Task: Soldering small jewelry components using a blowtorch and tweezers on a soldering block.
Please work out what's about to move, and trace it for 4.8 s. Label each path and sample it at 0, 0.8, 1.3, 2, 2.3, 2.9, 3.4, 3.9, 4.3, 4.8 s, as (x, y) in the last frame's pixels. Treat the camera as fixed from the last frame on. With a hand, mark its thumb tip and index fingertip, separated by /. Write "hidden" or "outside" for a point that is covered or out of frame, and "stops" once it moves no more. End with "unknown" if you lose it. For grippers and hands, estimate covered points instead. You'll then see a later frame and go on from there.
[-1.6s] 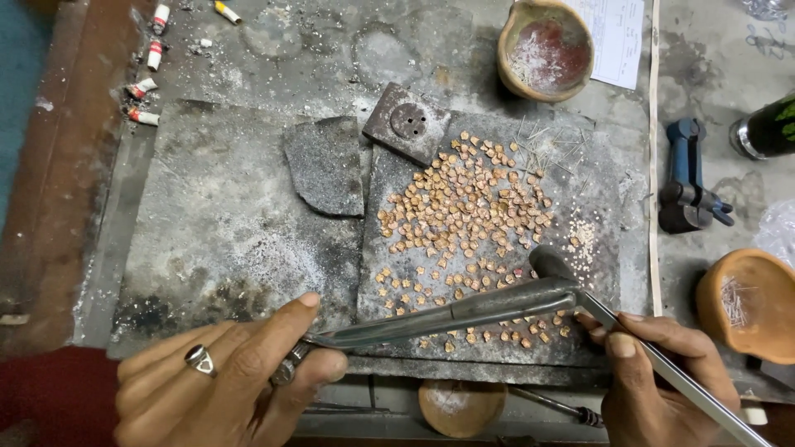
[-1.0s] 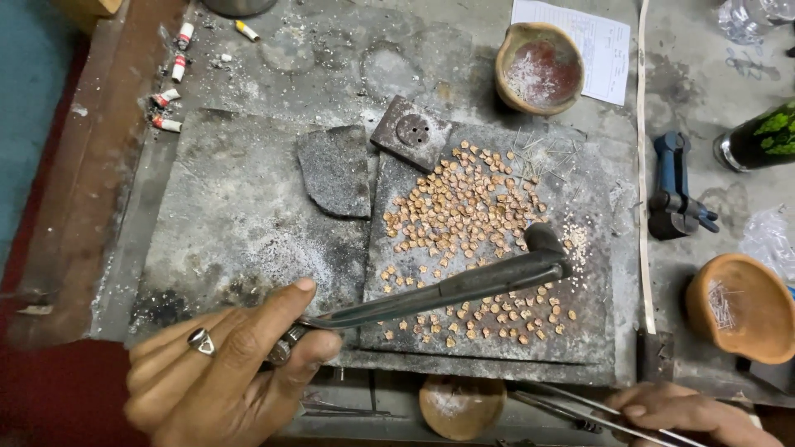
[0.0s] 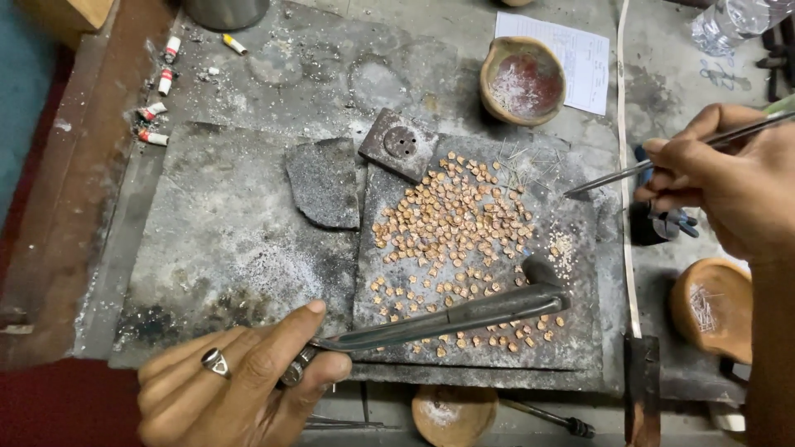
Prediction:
metal blowtorch: (435, 324) (435, 325) (437, 328) (436, 326) (438, 328) (427, 338) (427, 347) stops
long steel tweezers: (687, 151) (718, 279) (690, 141) (702, 146) (716, 185) (642, 380) (632, 370) (627, 365) (620, 369) (620, 369)
left hand: (338, 356)/(317, 305) (341, 358)/(320, 310) (347, 359)/(321, 310) (342, 361)/(317, 311) (340, 362)/(315, 312) (336, 366)/(311, 314) (342, 374)/(318, 322) (342, 372)/(321, 322) (353, 370)/(324, 325) (357, 371)/(329, 324)
right hand: (650, 144)/(674, 159) (687, 266)/(704, 273) (645, 140)/(670, 153) (649, 141)/(675, 157) (660, 172)/(684, 188) (617, 358)/(636, 366) (616, 353)/(631, 363) (614, 349)/(624, 357) (602, 345)/(617, 358) (601, 346)/(613, 353)

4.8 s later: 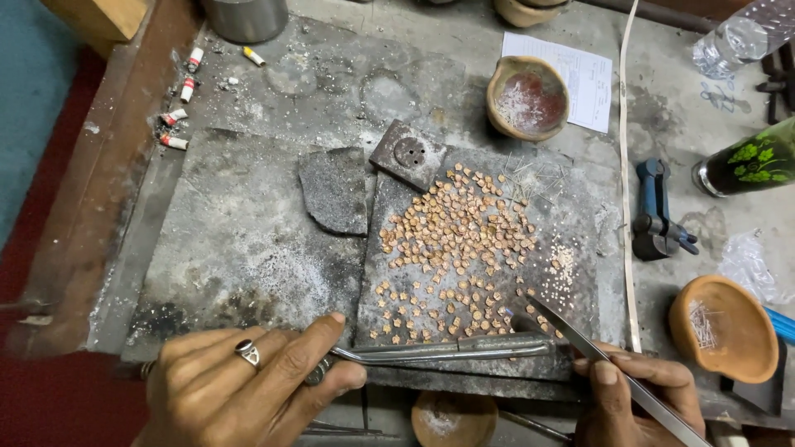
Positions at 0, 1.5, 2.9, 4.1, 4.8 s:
metal blowtorch: (439, 351) (442, 350) (445, 347) (419, 321) (433, 322)
long steel tweezers: (622, 381) (622, 378) (621, 379) (619, 427) (676, 231)
left hand: (367, 369)/(342, 323) (372, 367)/(347, 321) (373, 364)/(347, 321) (313, 347)/(292, 299) (344, 353)/(319, 305)
right hand: (604, 358)/(616, 365) (605, 361)/(617, 370) (604, 360)/(616, 368) (625, 442)/(627, 420) (630, 225)/(641, 212)

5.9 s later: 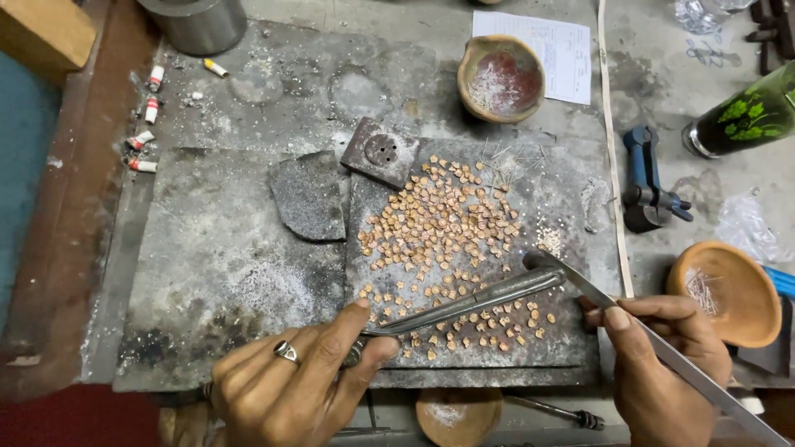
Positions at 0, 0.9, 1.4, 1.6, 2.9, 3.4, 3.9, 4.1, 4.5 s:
metal blowtorch: (456, 307) (466, 327) (466, 333) (466, 334) (460, 334) (413, 343) (414, 341) stops
long steel tweezers: (652, 341) (654, 358) (652, 359) (651, 361) (647, 357) (607, 361) (603, 358) stops
left hand: (394, 339)/(365, 307) (394, 356)/(371, 317) (396, 360)/(375, 320) (395, 359)/(375, 319) (386, 361)/(366, 320) (331, 365)/(310, 328) (336, 367)/(311, 328) (338, 364)/(312, 327) (343, 364)/(317, 327)
right hand: (612, 307)/(623, 307) (627, 330)/(645, 333) (621, 331)/(639, 336) (620, 330)/(636, 337) (623, 333)/(637, 337) (585, 340)/(601, 349) (580, 335)/(595, 345) stops

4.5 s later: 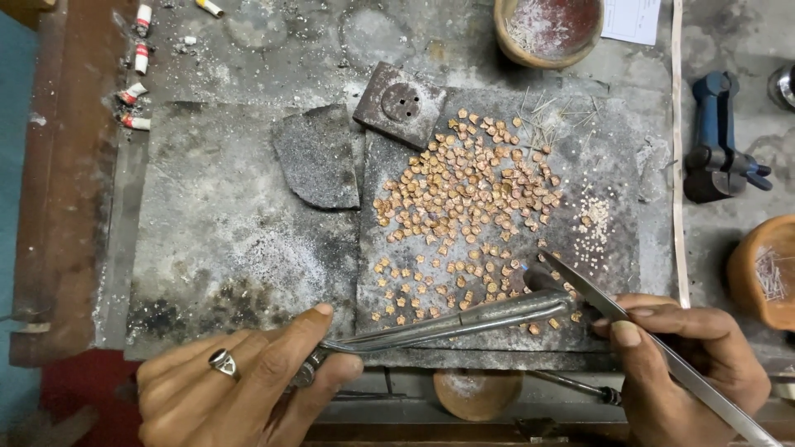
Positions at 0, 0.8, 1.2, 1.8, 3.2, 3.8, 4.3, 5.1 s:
metal blowtorch: (442, 327) (439, 321) (441, 319) (434, 314) (430, 307) (425, 305) (429, 308) (432, 297)
long steel tweezers: (650, 343) (651, 343) (652, 343) (649, 343) (741, 72) (743, 204) (755, 165) (735, 237)
left hand: (355, 353)/(326, 310) (357, 350)/(325, 312) (357, 348)/(327, 309) (342, 345)/(315, 306) (315, 351)/(292, 304) (321, 346)/(289, 302) (322, 353)/(292, 305) (325, 337)/(298, 298)
right hand: (623, 318)/(641, 327) (618, 319)/(631, 323) (618, 319)/(629, 323) (617, 318)/(629, 323) (688, 83)/(718, 93) (682, 206)/(725, 190) (695, 154)/(735, 143) (636, 186)/(667, 179)

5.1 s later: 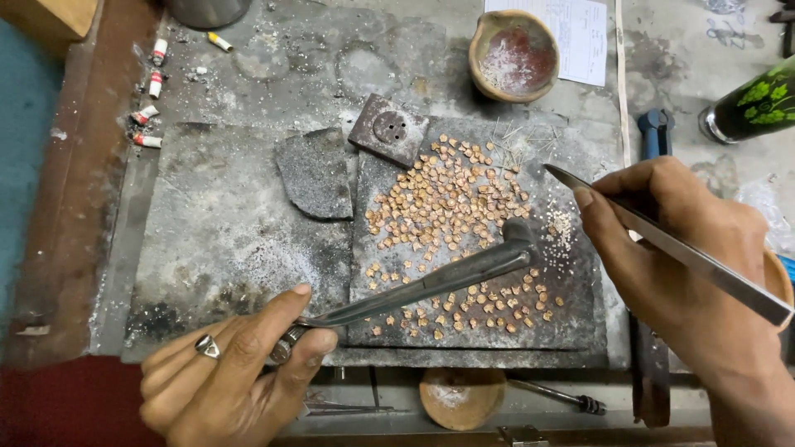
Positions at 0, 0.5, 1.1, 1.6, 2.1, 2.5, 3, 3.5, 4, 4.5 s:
metal blowtorch: (416, 289) (419, 290) (425, 298) (428, 301) (425, 294) (427, 299) (424, 297) (426, 298) (426, 296) (426, 303)
long steel tweezers: (665, 240) (670, 253) (697, 230) (697, 259) (686, 326) (683, 304) (695, 131) (677, 115) (679, 249) (683, 348)
left hand: (323, 325)/(298, 291) (325, 325)/(301, 292) (336, 333)/(312, 298) (344, 336)/(318, 296) (335, 328)/(312, 293) (335, 335)/(310, 297) stops
right hand: (586, 199)/(610, 193) (598, 207)/(617, 204) (643, 203)/(651, 200) (663, 257)/(673, 247) (648, 317)/(657, 307) (644, 296)/(652, 281) (643, 155)/(639, 128) (627, 150)/(620, 136) (622, 261)/(611, 244) (654, 337)/(667, 331)

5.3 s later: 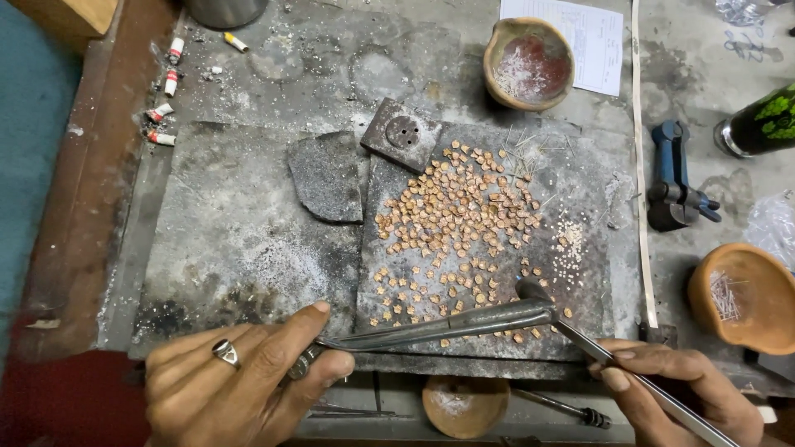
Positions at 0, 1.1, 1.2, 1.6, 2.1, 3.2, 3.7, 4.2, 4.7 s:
metal blowtorch: (431, 330) (443, 342) (444, 342) (442, 341) (443, 341) (445, 339) (435, 325) (418, 315) (418, 306)
long steel tweezers: (643, 384) (628, 376) (631, 372) (626, 375) (626, 374) (623, 373) (624, 372) (651, 393) (693, 397)
left hand: (347, 356)/(323, 310) (362, 364)/(341, 314) (364, 364)/(342, 315) (365, 363)/(343, 316) (365, 364)/(344, 317) (369, 361)/(345, 317) (352, 349)/(329, 307) (316, 344)/(296, 302) (316, 338)/(295, 295)
right hand: (604, 369)/(621, 367) (601, 359)/(618, 357) (602, 357)/(622, 357) (599, 360)/(618, 363) (598, 360)/(616, 362) (595, 359)/(615, 361) (594, 360)/(614, 362) (625, 393)/(634, 375) (660, 407)/(659, 372)

